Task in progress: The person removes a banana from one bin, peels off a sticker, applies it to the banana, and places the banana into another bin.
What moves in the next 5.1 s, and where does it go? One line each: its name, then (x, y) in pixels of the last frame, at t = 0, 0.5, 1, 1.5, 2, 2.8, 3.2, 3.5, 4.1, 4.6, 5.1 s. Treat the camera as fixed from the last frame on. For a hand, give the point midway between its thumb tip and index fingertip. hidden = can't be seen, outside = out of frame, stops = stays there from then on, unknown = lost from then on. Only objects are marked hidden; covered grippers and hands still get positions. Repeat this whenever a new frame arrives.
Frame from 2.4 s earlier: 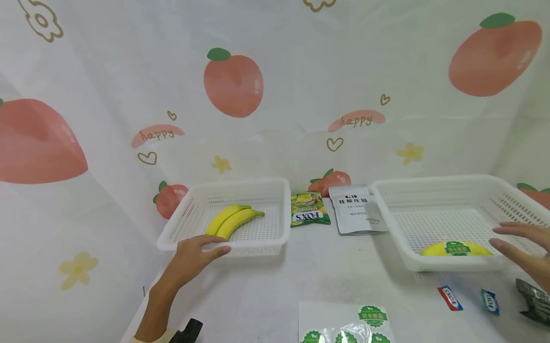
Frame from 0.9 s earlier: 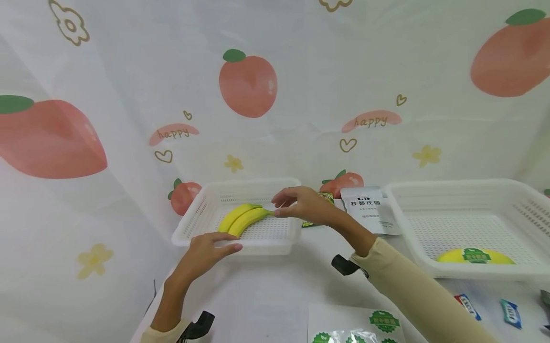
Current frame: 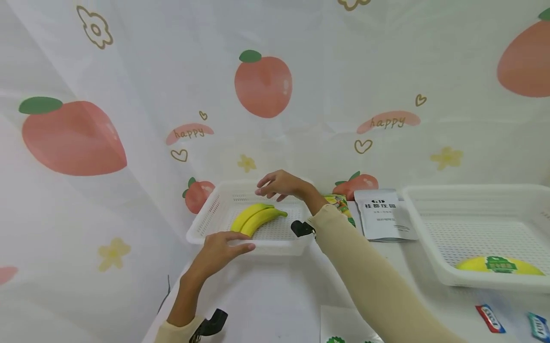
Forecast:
yellow banana: (261, 217) (261, 217) (260, 219) (262, 221) (266, 228) (267, 225) (264, 210) (269, 202) (290, 201) (317, 219) (347, 239)
right hand: (254, 191) (253, 206) (259, 214) (259, 219) (262, 226) (268, 226) (271, 213) (278, 205) (301, 206) (328, 226) (357, 247)

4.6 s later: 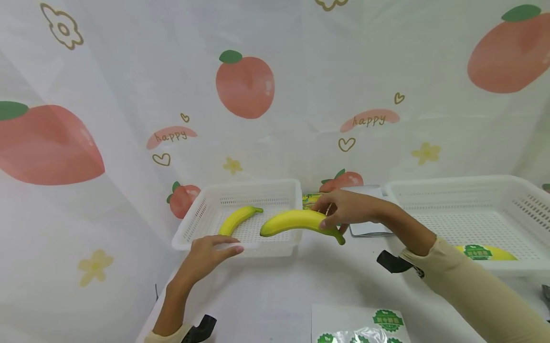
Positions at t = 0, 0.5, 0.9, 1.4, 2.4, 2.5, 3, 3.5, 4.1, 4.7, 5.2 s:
yellow banana: (303, 219) (333, 237) (348, 251) (354, 263) stops
left hand: (237, 247) (237, 247) (237, 247) (238, 247) (237, 247) (237, 247) (237, 247) (238, 246) (251, 243) (296, 279) (330, 315)
right hand: (314, 225) (343, 245) (359, 259) (366, 270) (366, 266) (366, 265) (366, 264) (365, 263) (371, 279) (385, 296) (388, 312)

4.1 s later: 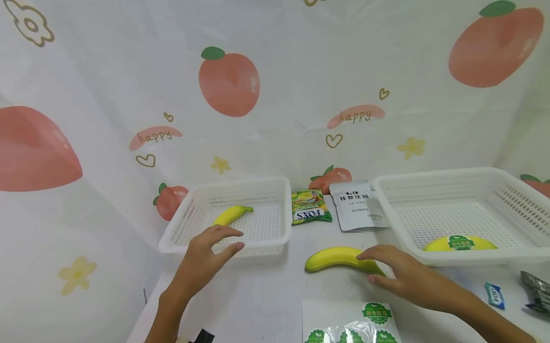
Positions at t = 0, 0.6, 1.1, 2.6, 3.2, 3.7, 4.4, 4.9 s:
round green sticker: (376, 313) (376, 313) (376, 313) (370, 308) (366, 307) stops
left hand: (240, 244) (286, 278) (321, 312) (344, 310) (348, 297) stops
right hand: (360, 274) (374, 291) (378, 306) (375, 301) (368, 300) (362, 302) stops

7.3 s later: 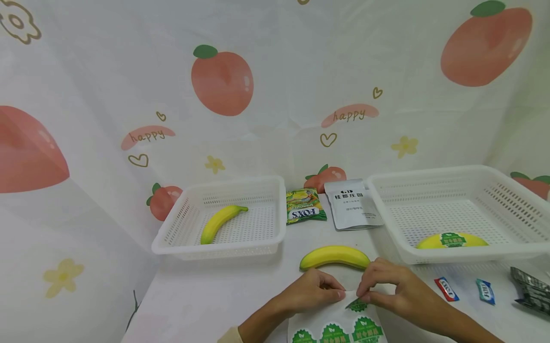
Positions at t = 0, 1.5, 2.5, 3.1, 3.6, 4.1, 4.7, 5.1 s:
round green sticker: (358, 304) (347, 269) (338, 256) (335, 253) stops
left hand: (344, 298) (343, 298) (327, 259) (325, 257) stops
right hand: (359, 299) (347, 263) (335, 249) (333, 246) (339, 248) stops

